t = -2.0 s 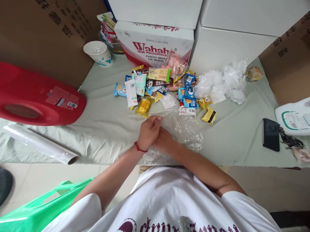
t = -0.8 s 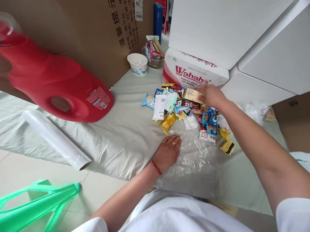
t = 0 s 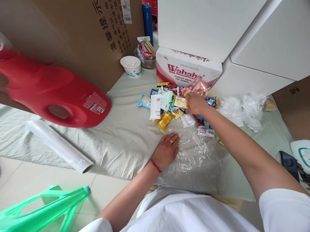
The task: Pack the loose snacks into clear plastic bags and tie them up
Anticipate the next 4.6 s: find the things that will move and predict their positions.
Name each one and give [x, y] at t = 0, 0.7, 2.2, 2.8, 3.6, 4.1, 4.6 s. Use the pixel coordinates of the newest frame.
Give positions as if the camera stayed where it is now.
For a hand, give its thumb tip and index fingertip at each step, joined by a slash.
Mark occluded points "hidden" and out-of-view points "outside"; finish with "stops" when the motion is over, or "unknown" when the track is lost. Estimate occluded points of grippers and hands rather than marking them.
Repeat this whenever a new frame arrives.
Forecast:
yellow and brown snack packet with green ends: [181, 102] [187, 151] [188, 150] hidden hidden hidden hidden
white snack packet with barcode: [155, 107] [155, 107] [182, 127] [183, 150] [182, 156] [191, 155] [191, 155]
left hand: [178, 146]/[182, 139] [172, 145]/[180, 138] [172, 148]/[175, 138] [170, 147]/[176, 137] [171, 147]/[174, 138] [163, 178]/[170, 173] [163, 168]/[166, 166]
right hand: [187, 110]/[186, 99] [190, 160]/[188, 145] [186, 137]/[178, 119] [185, 161]/[183, 145] [188, 163]/[183, 148] [216, 178]/[209, 176] [220, 176]/[217, 177]

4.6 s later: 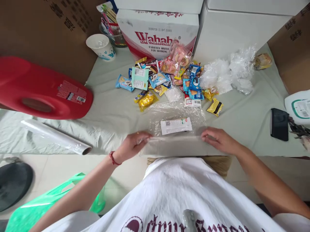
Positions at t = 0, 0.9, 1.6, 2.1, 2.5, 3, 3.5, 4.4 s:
white snack packet with barcode: [176, 126] [173, 125] [175, 125] [171, 125] [171, 124] [184, 127] [173, 121] [195, 130]
clear plastic wrap sheet: [176, 128] [171, 119] [172, 122] [171, 125] [174, 123] [184, 126] [173, 120] [196, 127]
left hand: [148, 140]/[153, 138] [164, 128]/[171, 124] [168, 127]/[171, 127] [148, 116]/[147, 113] [167, 120]/[163, 126] [175, 125]/[175, 125] [173, 127]/[176, 126] [196, 156]/[205, 150]
right hand: [203, 138]/[201, 140] [177, 121]/[173, 120] [178, 125]/[171, 123] [175, 135]/[166, 131] [173, 133]/[167, 132] [194, 122]/[198, 119] [180, 125]/[178, 125] [202, 132]/[199, 134]

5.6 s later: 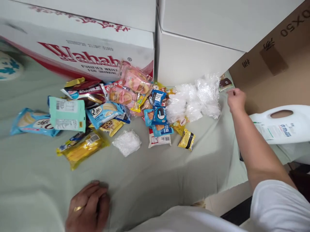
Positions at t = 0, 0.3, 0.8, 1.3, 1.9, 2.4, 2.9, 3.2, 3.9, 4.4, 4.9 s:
clear plastic wrap sheet: [127, 142] [127, 142] [128, 149] [145, 166] [170, 174] [153, 171] [149, 186] [144, 171] [137, 172] [140, 167] [136, 177]
left hand: [105, 195]/[108, 191] [104, 197]/[109, 193] [106, 190]/[105, 179] [129, 176]/[127, 170] [160, 179]/[159, 163] [145, 174]/[148, 166] [146, 183]/[148, 178] [135, 181]/[138, 174] [121, 165]/[122, 163] [137, 175]/[139, 168] [135, 179]/[135, 170]
right hand: [230, 89]/[225, 91] [192, 93]/[190, 95] [127, 154]/[130, 154] [168, 171]/[173, 161] [168, 200]/[169, 187] [146, 201]/[148, 180] [137, 199]/[146, 195] [145, 178]/[148, 173] [146, 183]/[150, 170] [138, 180]/[138, 173] [141, 187]/[143, 177]

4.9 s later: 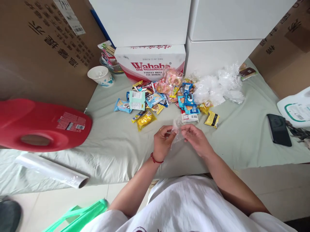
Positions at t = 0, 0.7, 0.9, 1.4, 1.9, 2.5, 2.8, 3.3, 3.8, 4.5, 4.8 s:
clear plastic wrap sheet: [177, 130] [184, 133] [192, 137] [186, 131] [182, 121] [191, 136] [193, 138] [188, 138] [177, 149] [176, 144] [170, 146]
left hand: [177, 131]/[175, 128] [182, 133]/[182, 132] [176, 129]/[176, 132] [183, 128]/[182, 131] [154, 125]/[151, 128] [173, 151]/[177, 150] [171, 146]/[173, 142] [167, 139]/[165, 142] unknown
right hand: [182, 131]/[182, 131] [187, 129]/[189, 134] [194, 126]/[196, 132] [186, 132]/[186, 130] [208, 123]/[209, 126] [185, 138]/[185, 140] [183, 144]/[184, 148] [210, 147]/[210, 149] [178, 136]/[178, 137] [200, 130]/[200, 133] [191, 126]/[192, 129]

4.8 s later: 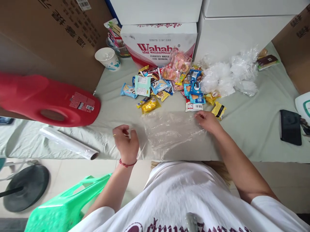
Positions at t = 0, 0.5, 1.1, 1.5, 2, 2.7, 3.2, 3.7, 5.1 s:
clear plastic wrap sheet: [172, 132] [171, 127] [178, 129] [175, 129] stops
pink snack packet: [170, 74] [170, 74] [170, 74] [170, 74] [170, 74] [166, 73] [178, 64] [180, 71] [173, 130]
left hand: [138, 130]/[136, 129] [173, 122]/[175, 115] [165, 124]/[165, 118] [160, 125]/[162, 113] stops
right hand: [195, 116]/[195, 119] [196, 118]/[190, 114] [207, 139]/[202, 139] [190, 125]/[191, 125] [195, 125]/[198, 128] [167, 81]/[169, 72] [179, 68]/[181, 60] [180, 76]/[183, 68] [177, 137]/[173, 125]

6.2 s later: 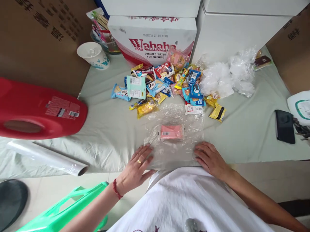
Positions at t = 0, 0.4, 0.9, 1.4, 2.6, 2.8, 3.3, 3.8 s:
clear plastic wrap sheet: [174, 135] [174, 133] [171, 128] [170, 126] [173, 132] [167, 134] [171, 133] [171, 134]
left hand: [155, 171]/[157, 160] [145, 146]/[148, 145] [145, 133]/[145, 134] [144, 131]/[151, 126] [157, 126]/[152, 121] [151, 140]/[148, 138] [159, 127]/[151, 127] [151, 131]/[148, 131]
right hand: [197, 160]/[193, 153] [195, 153]/[194, 145] [199, 132]/[199, 135] [184, 110]/[184, 104] [176, 140]/[165, 138] stops

